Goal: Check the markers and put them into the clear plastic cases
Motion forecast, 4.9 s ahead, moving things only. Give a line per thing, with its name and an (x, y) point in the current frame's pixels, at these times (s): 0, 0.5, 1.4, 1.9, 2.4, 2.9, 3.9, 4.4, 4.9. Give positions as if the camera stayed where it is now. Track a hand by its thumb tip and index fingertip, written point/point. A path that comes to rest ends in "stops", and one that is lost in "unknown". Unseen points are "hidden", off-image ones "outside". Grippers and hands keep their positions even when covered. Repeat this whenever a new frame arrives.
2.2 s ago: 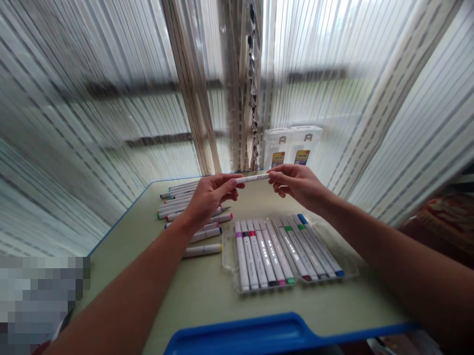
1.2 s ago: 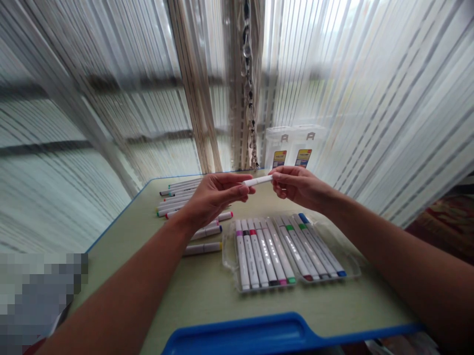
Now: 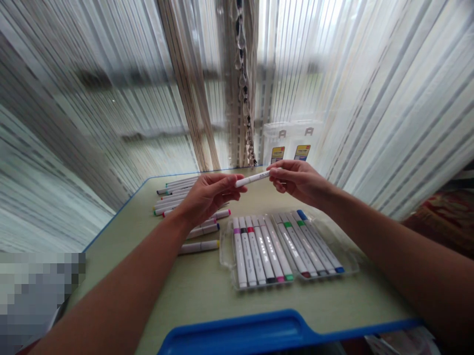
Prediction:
white marker with light green tips: (255, 177) (255, 177) (257, 175) (258, 175) (257, 177) (256, 181) (255, 190) (255, 188) (246, 181)
left hand: (240, 179)/(244, 180) (245, 186)/(244, 177) (245, 187)/(243, 179) (240, 180)/(239, 180) (245, 185)/(240, 183) (246, 186)/(243, 185) (259, 195)/(255, 192) (254, 189)/(255, 189) (239, 181)/(241, 181)
right hand: (270, 172)/(269, 172) (270, 170)/(269, 171) (269, 170)/(271, 171) (268, 172)/(270, 173) (266, 175)/(267, 176) (262, 181)/(264, 180) (255, 197)/(261, 194) (256, 194)/(259, 192) (262, 180)/(257, 180)

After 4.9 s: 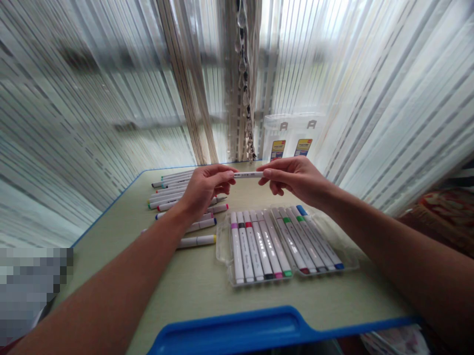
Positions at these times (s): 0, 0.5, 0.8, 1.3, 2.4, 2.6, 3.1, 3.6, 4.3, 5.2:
white marker with light green tips: (245, 175) (244, 172) (247, 174) (249, 171) (254, 164) (254, 166) (254, 172) (257, 181) (251, 177) (252, 166)
left hand: (238, 175)/(239, 174) (235, 174)/(237, 173) (237, 174)/(238, 176) (239, 172)/(240, 172) (238, 170)/(243, 168) (239, 171)/(242, 170) (244, 178)/(239, 179) (255, 185)/(251, 184) (247, 177)/(244, 179) (231, 169)/(236, 168)
right hand: (262, 174)/(256, 173) (264, 177)/(256, 170) (261, 182)/(257, 173) (264, 172)/(262, 167) (275, 158)/(275, 161) (273, 160)/(275, 163) (265, 173)/(268, 171) (256, 185)/(262, 183) (260, 178)/(257, 176) (276, 157)/(267, 160)

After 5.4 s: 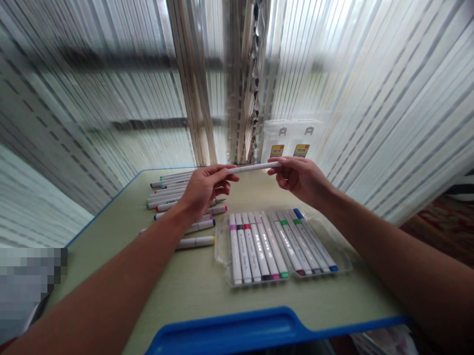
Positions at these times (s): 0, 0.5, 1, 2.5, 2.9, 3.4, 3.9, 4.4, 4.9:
white marker with light green tips: (254, 167) (258, 168) (253, 171) (251, 178) (252, 179) (252, 182) (256, 186) (258, 185) (252, 181)
left hand: (233, 172)/(238, 170) (243, 178)/(245, 169) (237, 173)/(237, 173) (244, 180)/(239, 183) (245, 182)/(242, 183) (250, 184)/(246, 186) (257, 191)/(254, 189) (259, 190)/(260, 187) (246, 180)/(247, 180)
right hand: (278, 160)/(270, 163) (277, 161)/(273, 163) (269, 167)/(269, 170) (264, 175)/(260, 176) (262, 178)/(258, 178) (260, 183)/(258, 184) (255, 191)/(259, 190) (253, 190)/(261, 190) (256, 183)/(254, 182)

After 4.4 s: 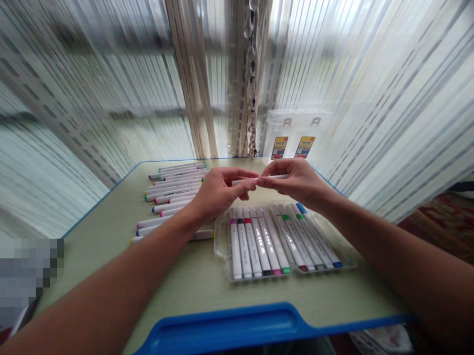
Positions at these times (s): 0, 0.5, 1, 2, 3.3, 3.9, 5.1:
white marker with light green tips: (260, 178) (254, 174) (249, 166) (255, 161) (255, 168) (255, 177) (252, 174)
left hand: (260, 183)/(261, 180) (247, 172)/(248, 172) (237, 167)/(238, 168) (237, 164)/(243, 163) (243, 169)/(242, 171) (254, 179)/(247, 180) (252, 175)/(246, 175)
right hand: (254, 183)/(263, 183) (258, 176)/(256, 176) (269, 164)/(258, 161) (278, 154)/(275, 157) (270, 162)/(270, 166) (258, 179)/(263, 180) (260, 174)/(257, 176)

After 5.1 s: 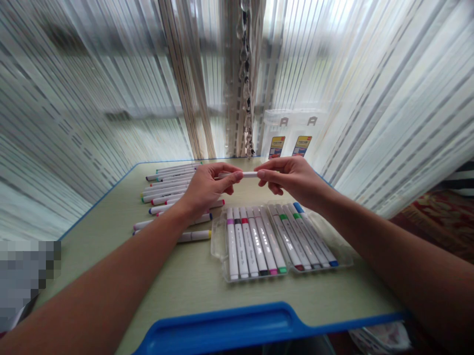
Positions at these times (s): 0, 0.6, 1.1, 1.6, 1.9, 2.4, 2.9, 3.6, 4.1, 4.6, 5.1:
white marker with light green tips: (249, 174) (250, 168) (255, 160) (256, 161) (254, 162) (253, 167) (250, 173) (255, 181) (249, 177) (247, 174) (244, 170)
left hand: (248, 175)/(243, 175) (241, 168)/(236, 175) (233, 165)/(236, 165) (239, 169)/(241, 162) (238, 168)/(240, 164) (240, 172)/(239, 171) (243, 176)/(239, 176) (257, 187)/(251, 184) (247, 178)/(246, 175) (237, 172)/(237, 171) (233, 169)/(232, 170)
right hand: (256, 173)/(253, 176) (266, 159)/(258, 164) (276, 150)/(271, 156) (276, 154)/(273, 157) (272, 156)/(274, 160) (268, 160)/(267, 164) (257, 172)/(256, 174) (249, 185)/(256, 185) (250, 183)/(252, 182) (253, 181)/(250, 176) (261, 168)/(251, 167)

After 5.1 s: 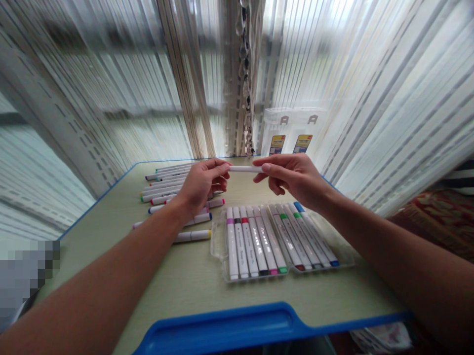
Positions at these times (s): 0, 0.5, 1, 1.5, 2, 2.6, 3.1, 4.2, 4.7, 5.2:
white marker with light green tips: (244, 169) (247, 163) (252, 160) (253, 164) (251, 169) (255, 178) (256, 180) (247, 169) (241, 164) (251, 159)
left hand: (233, 168)/(232, 169) (226, 165)/(231, 165) (228, 164)/(235, 162) (234, 166)/(234, 167) (241, 171)/(239, 173) (253, 180)/(248, 183) (256, 184)/(255, 183) (227, 166)/(232, 166) (218, 159)/(228, 161) (228, 160)/(234, 155)
right hand: (261, 166)/(251, 165) (269, 155)/(259, 159) (275, 150)/(267, 156) (271, 154)/(267, 160) (262, 163)/(266, 168) (252, 177)/(259, 179) (251, 184)/(261, 185) (259, 167)/(261, 175) (264, 161)/(261, 163) (275, 156)/(271, 157)

